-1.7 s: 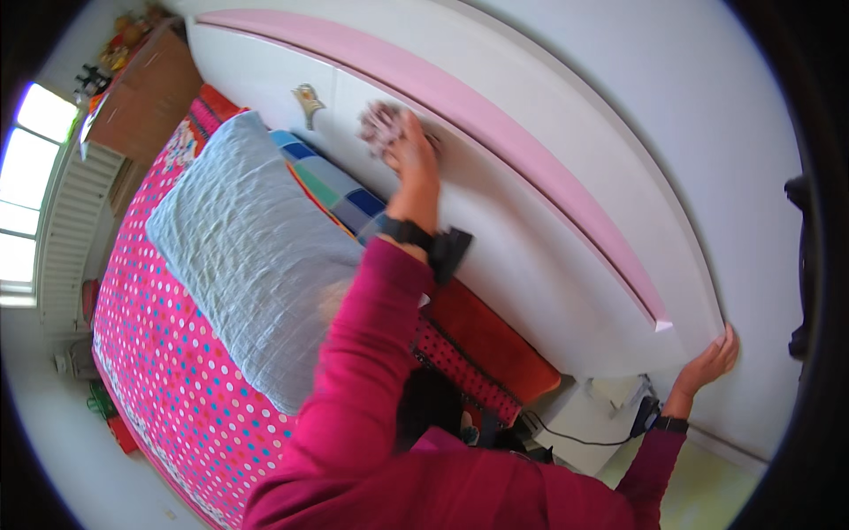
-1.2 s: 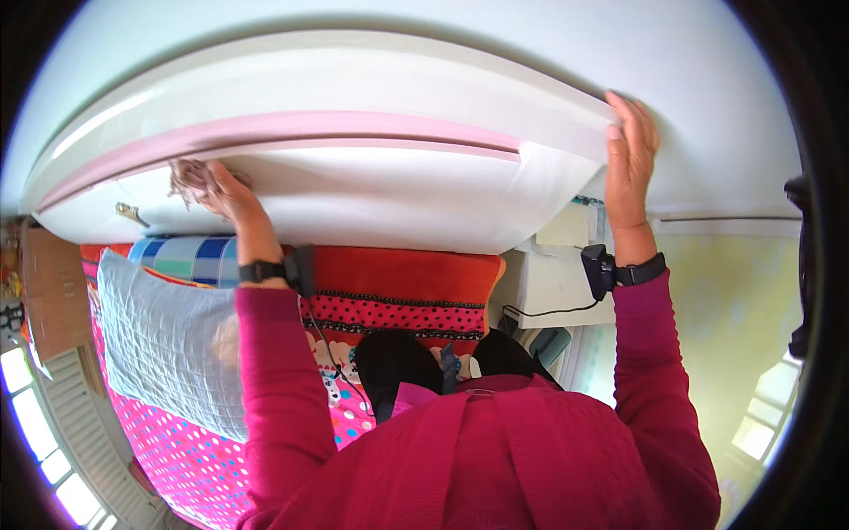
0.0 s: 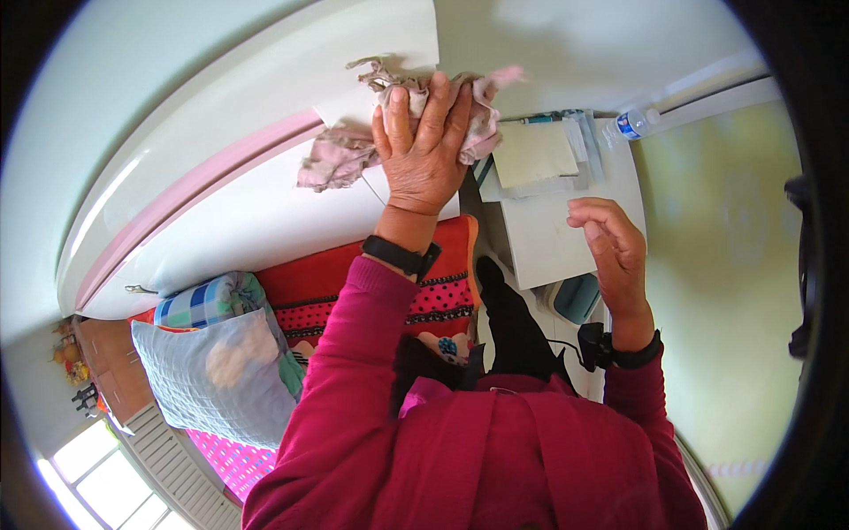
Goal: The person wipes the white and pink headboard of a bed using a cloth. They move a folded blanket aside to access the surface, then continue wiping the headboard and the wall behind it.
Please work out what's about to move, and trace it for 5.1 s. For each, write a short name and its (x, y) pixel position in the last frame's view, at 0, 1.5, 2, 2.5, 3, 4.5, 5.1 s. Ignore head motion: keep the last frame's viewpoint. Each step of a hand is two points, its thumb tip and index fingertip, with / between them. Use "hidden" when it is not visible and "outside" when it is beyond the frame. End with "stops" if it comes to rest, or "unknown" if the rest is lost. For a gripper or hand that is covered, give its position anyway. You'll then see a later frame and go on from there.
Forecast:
pale pink cleaning cloth: (411, 122) (334, 251) (292, 259) (258, 263) (135, 260) (334, 161) (408, 130)
left hand: (461, 130)/(468, 96) (327, 262)/(310, 254) (286, 262)/(283, 258) (251, 251)/(251, 245) (132, 254)/(131, 254) (391, 162)/(361, 146) (434, 151)/(425, 120)
right hand: (589, 227)/(578, 219) (470, 239)/(468, 239) (451, 249)/(448, 249) (466, 207)/(463, 205) (510, 152)/(510, 161) (497, 206)/(493, 205) (521, 230)/(517, 230)

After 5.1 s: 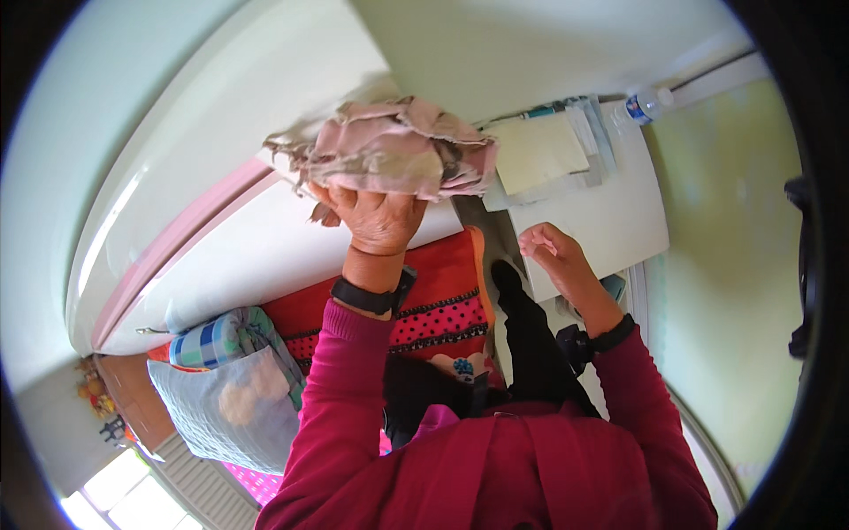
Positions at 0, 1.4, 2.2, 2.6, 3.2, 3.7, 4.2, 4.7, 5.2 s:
pale pink cleaning cloth: (387, 151) (358, 217) (310, 284) (240, 303) (133, 320) (158, 311) (261, 231) (427, 137) (211, 283)
left hand: (421, 170)/(404, 138) (351, 226)/(358, 210) (310, 283)/(308, 272) (240, 315)/(238, 312) (123, 319)/(127, 316) (149, 306)/(148, 300) (262, 247)/(248, 232) (428, 192)/(428, 166) (226, 270)/(206, 271)
right hand: (529, 245)/(525, 244) (524, 234)/(514, 233) (532, 227)/(529, 228) (486, 225)/(486, 225) (471, 177)/(476, 180) (459, 214)/(461, 216) (527, 217)/(519, 219) (564, 231)/(555, 230) (511, 237)/(505, 238)

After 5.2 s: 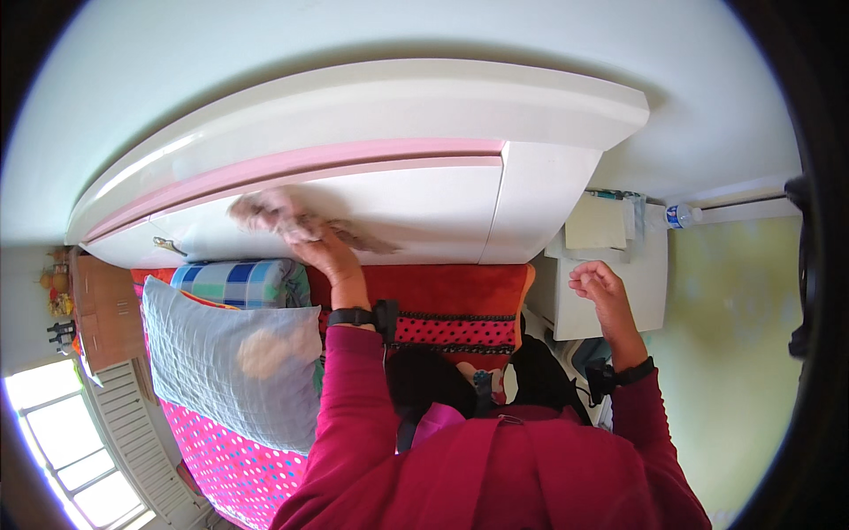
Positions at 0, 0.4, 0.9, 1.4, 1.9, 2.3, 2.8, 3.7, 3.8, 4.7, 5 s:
pale pink cleaning cloth: (292, 220) (451, 195) (581, 262) (595, 272) (597, 166) (543, 202) (513, 223) (541, 227) (544, 236) (506, 251) (533, 251)
left hand: (317, 214)/(290, 206) (482, 221)/(465, 190) (571, 277)/(575, 231) (561, 276)/(568, 236) (530, 105)/(508, 53) (514, 87)/(484, 33) (536, 84)/(460, 4) (516, 83)/(469, 11) (514, 81)/(467, 13) (494, 51)/outside (492, 76)/(446, 7)
right hand: (585, 274)/(577, 274) (584, 278)/(576, 273) (615, 274)/(574, 241) (606, 270)/(597, 245) (588, 172)/(579, 160) (529, 204)/(524, 195) (498, 229)/(496, 226) (532, 233)/(528, 217) (534, 244)/(531, 226) (503, 251)/(498, 251) (527, 253)/(513, 257)

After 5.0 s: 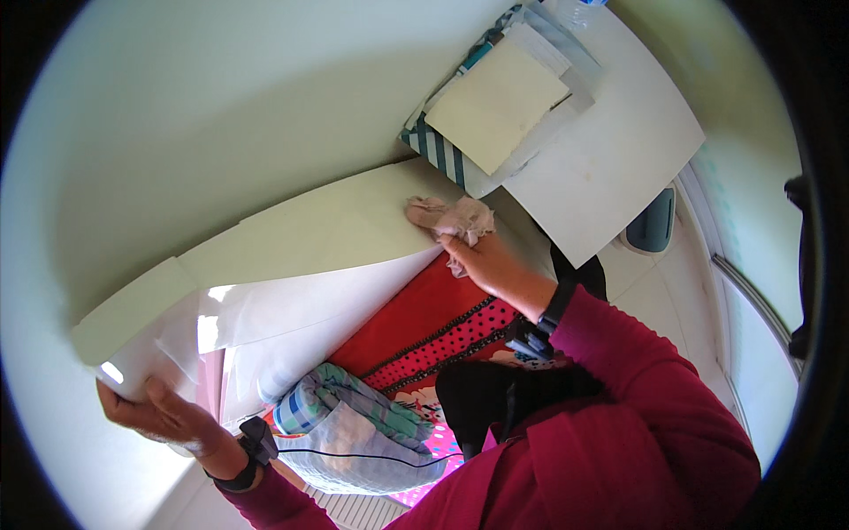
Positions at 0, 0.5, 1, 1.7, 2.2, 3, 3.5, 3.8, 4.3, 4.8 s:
pale pink cleaning cloth: (454, 219) (292, 253) (337, 182) (430, 167) (455, 197) (262, 250) (120, 322) (244, 261) (258, 304) (243, 376)
left hand: (143, 379)/(105, 370) (152, 375)/(111, 356) (147, 379)/(109, 370) (125, 388)/(92, 393) (140, 369)/(102, 356) (190, 411)/(142, 407) (383, 450)/(370, 446) (421, 442)/(408, 441) (407, 454)/(394, 453) (352, 475)/(341, 478)
right hand: (444, 235)/(440, 244) (280, 312)/(259, 286) (334, 219)/(313, 202) (425, 175)/(412, 166) (437, 240)/(438, 225) (243, 268)/(253, 268) (147, 343)/(117, 297) (275, 259)/(233, 277) (267, 297)/(248, 310) (241, 371)/(235, 379)

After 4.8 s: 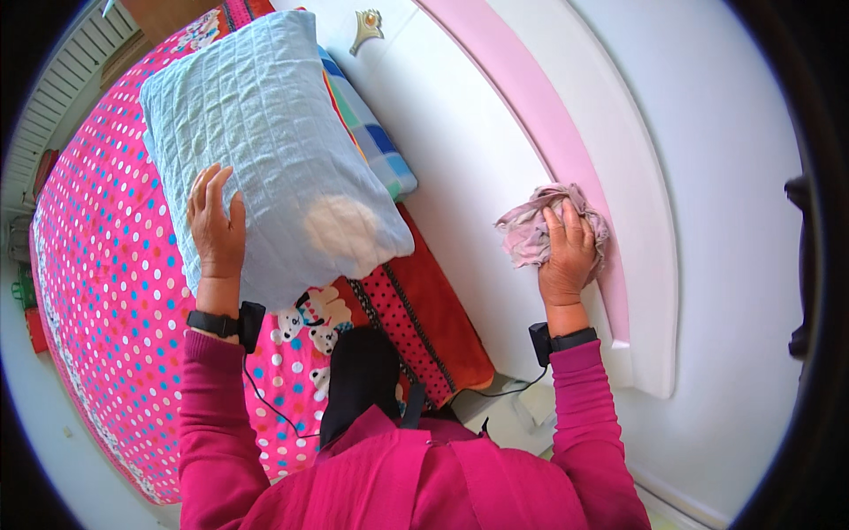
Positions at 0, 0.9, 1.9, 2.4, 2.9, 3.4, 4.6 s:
pale pink cleaning cloth: (547, 225) (437, 44) (426, 118) (389, 59) (394, 85) (437, 162) (534, 364)
left hand: (232, 196)/(228, 171) (258, 191)/(249, 168) (259, 191)/(250, 167) (261, 195)/(252, 170) (258, 190)/(249, 166) (251, 177)/(243, 157) (237, 172)/(230, 152)
right hand: (554, 233)/(549, 210) (438, 53)/(430, 40) (416, 130)/(404, 117) (377, 78)/(373, 70) (374, 95)/(369, 88) (427, 183)/(420, 173) (531, 376)/(527, 369)

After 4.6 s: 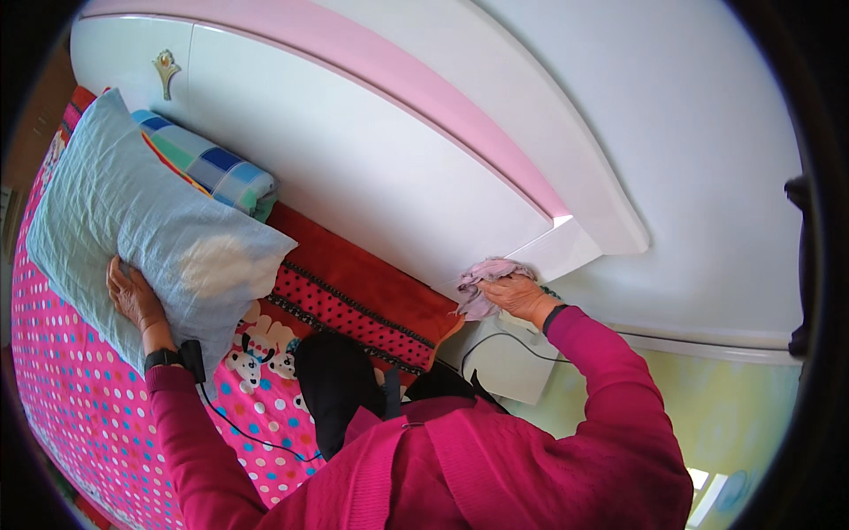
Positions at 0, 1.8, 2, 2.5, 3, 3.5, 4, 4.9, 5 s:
pale pink cleaning cloth: (491, 284) (524, 229) (545, 244) (468, 149) (580, 244) (609, 239) (565, 173) outside outside
left hand: (129, 269)/(114, 256) (186, 346)/(158, 331) (195, 344)/(167, 328) (189, 367)/(166, 351) (211, 364)/(205, 346) (236, 373)/(233, 359) (210, 379)/(204, 366) (182, 284)/(149, 264) (183, 284)/(150, 263)
right hand: (495, 297)/(487, 292) (535, 246)/(531, 221) (563, 266)/(559, 242) (488, 150)/(482, 143) (590, 251)/(587, 247) (620, 248)/(620, 236) (583, 179)/(580, 162) outside outside

